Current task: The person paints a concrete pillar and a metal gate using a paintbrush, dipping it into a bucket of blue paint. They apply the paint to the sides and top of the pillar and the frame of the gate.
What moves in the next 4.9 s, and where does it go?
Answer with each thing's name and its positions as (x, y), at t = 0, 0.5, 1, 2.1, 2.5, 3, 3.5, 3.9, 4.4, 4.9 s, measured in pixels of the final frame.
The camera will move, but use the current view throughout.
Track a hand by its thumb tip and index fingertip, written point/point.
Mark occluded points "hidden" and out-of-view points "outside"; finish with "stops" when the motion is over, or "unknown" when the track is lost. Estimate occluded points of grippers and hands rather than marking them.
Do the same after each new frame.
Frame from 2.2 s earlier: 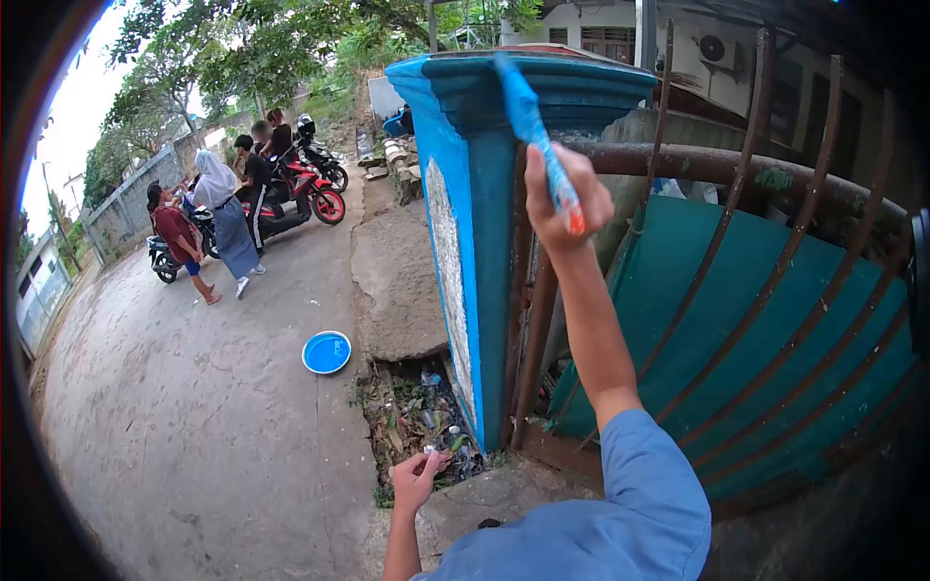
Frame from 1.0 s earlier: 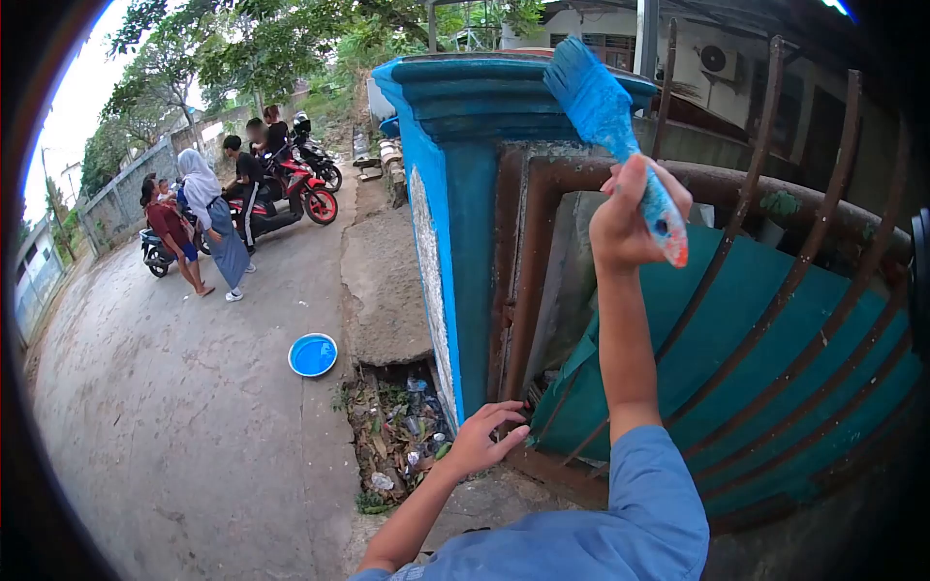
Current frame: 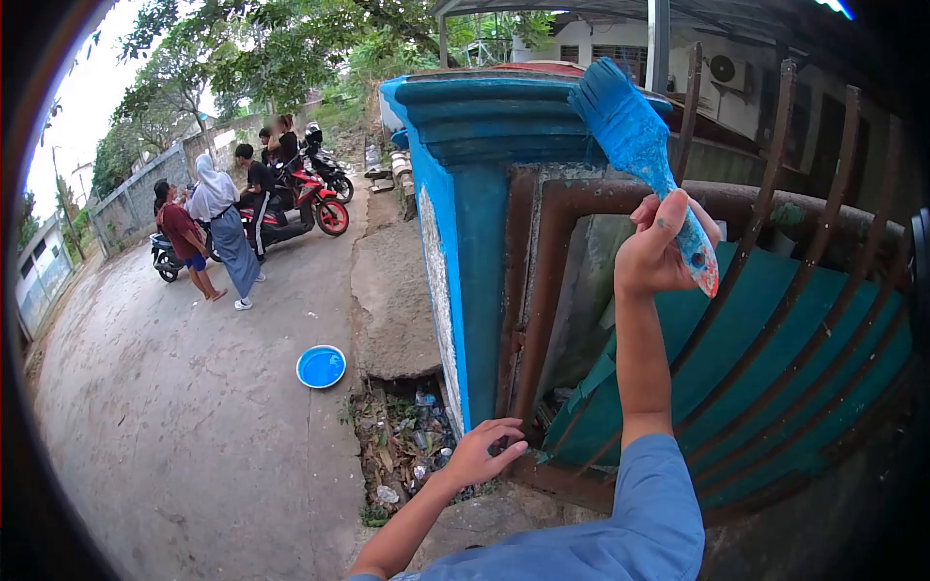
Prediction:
blue paint-covered paintbrush: (650, 163) (661, 157) (663, 150) (658, 159) (676, 198) (598, 325) (566, 235) (521, 196) (476, 197) (576, 191)
left hand: (523, 448)/(520, 437) (514, 435)/(515, 425) (495, 428)/(496, 422) (471, 458)/(470, 451) (480, 472)/(481, 464) (485, 486)/(487, 480) (469, 488)/(472, 481) (464, 491)/(469, 483) (451, 494)/(454, 485) (447, 498)/(451, 490)
right hand: (675, 196)/(683, 197) (700, 189)/(696, 195) (709, 189)/(686, 194) (708, 204)/(699, 176) (742, 291)/(702, 237) (697, 355)/(620, 338) (578, 296)/(591, 253) (511, 233)/(525, 219) (484, 241)/(501, 218) (571, 238)/(599, 216)

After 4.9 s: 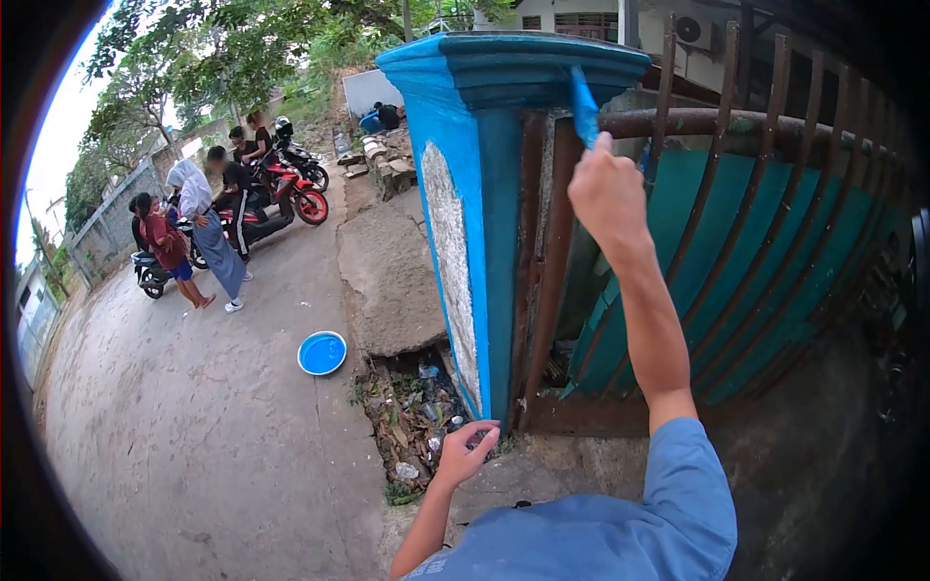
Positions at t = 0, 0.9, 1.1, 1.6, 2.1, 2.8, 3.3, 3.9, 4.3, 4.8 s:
blue paint-covered paintbrush: (589, 123) (553, 146) (581, 132) (468, 162) (621, 109) (531, 113) (633, 98) (536, 98) (495, 95) (514, 51)
left hand: (495, 433)/(495, 426) (490, 440)/(490, 433) (488, 440)/(489, 434) (484, 442)/(486, 435) (481, 441)/(483, 436) (485, 436)/(486, 431) (489, 440)/(490, 434) (478, 450)/(481, 444) (468, 458)/(469, 452) (458, 461)/(460, 454)
right hand: (589, 160)/(608, 144) (562, 183)/(577, 162) (580, 174)/(599, 153) (483, 216)/(501, 180) (622, 136)/(630, 137) (550, 146)/(556, 134) (636, 126)/(644, 127) (545, 136)/(550, 139) (511, 130)/(523, 144) (558, 75)/(562, 63)

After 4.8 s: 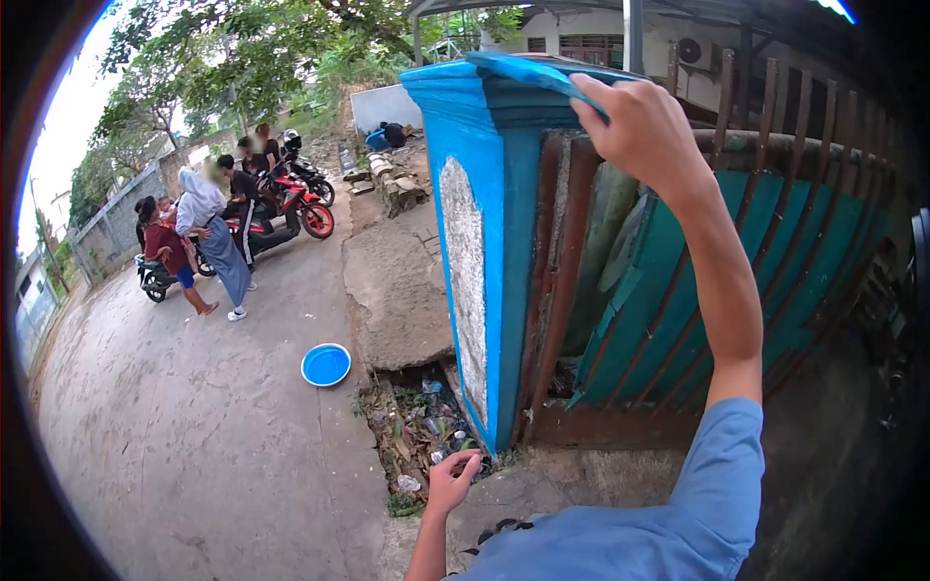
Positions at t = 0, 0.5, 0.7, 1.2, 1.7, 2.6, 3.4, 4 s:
blue paint-covered paintbrush: (549, 80) (587, 71) (611, 69) (649, 79) (625, 70) (519, 54) (595, 62) (633, 74)
left hand: (476, 458)/(477, 453) (485, 454)/(486, 450) (500, 443)/(501, 439) (512, 437)/(512, 432) (513, 437)/(514, 433) (509, 444)/(509, 439) stops
right hand: (585, 102)/(588, 91) (621, 79)/(620, 68) (637, 72)/(644, 70) (683, 91)/(674, 81) (648, 74)/(656, 72) (566, 54)/(582, 62) (633, 70)/(644, 71) (668, 81)/(659, 71)

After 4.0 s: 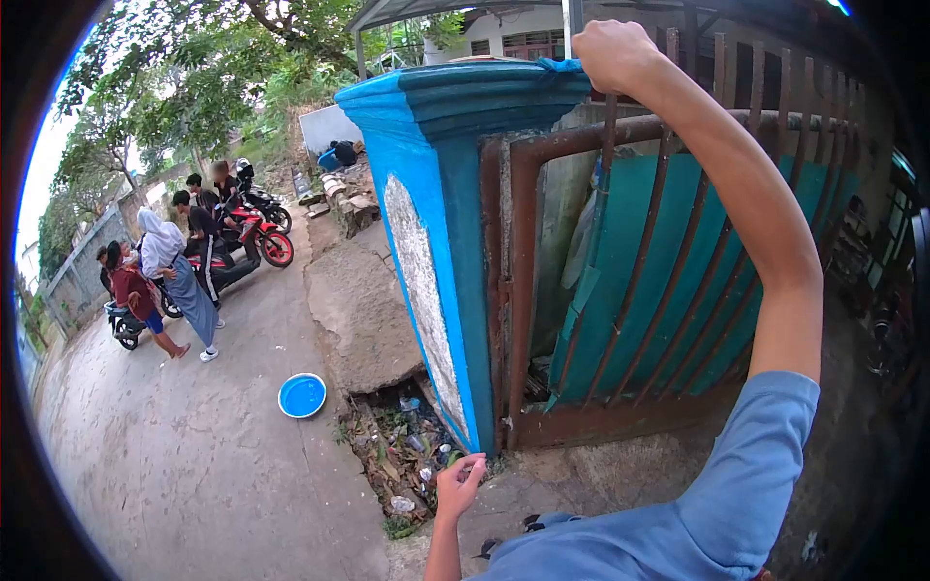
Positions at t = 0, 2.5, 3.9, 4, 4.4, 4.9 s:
blue paint-covered paintbrush: (568, 65) hidden hidden hidden (587, 66) (568, 23)
right hand: (606, 68)/(596, 59) (582, 41)/(599, 48) unknown

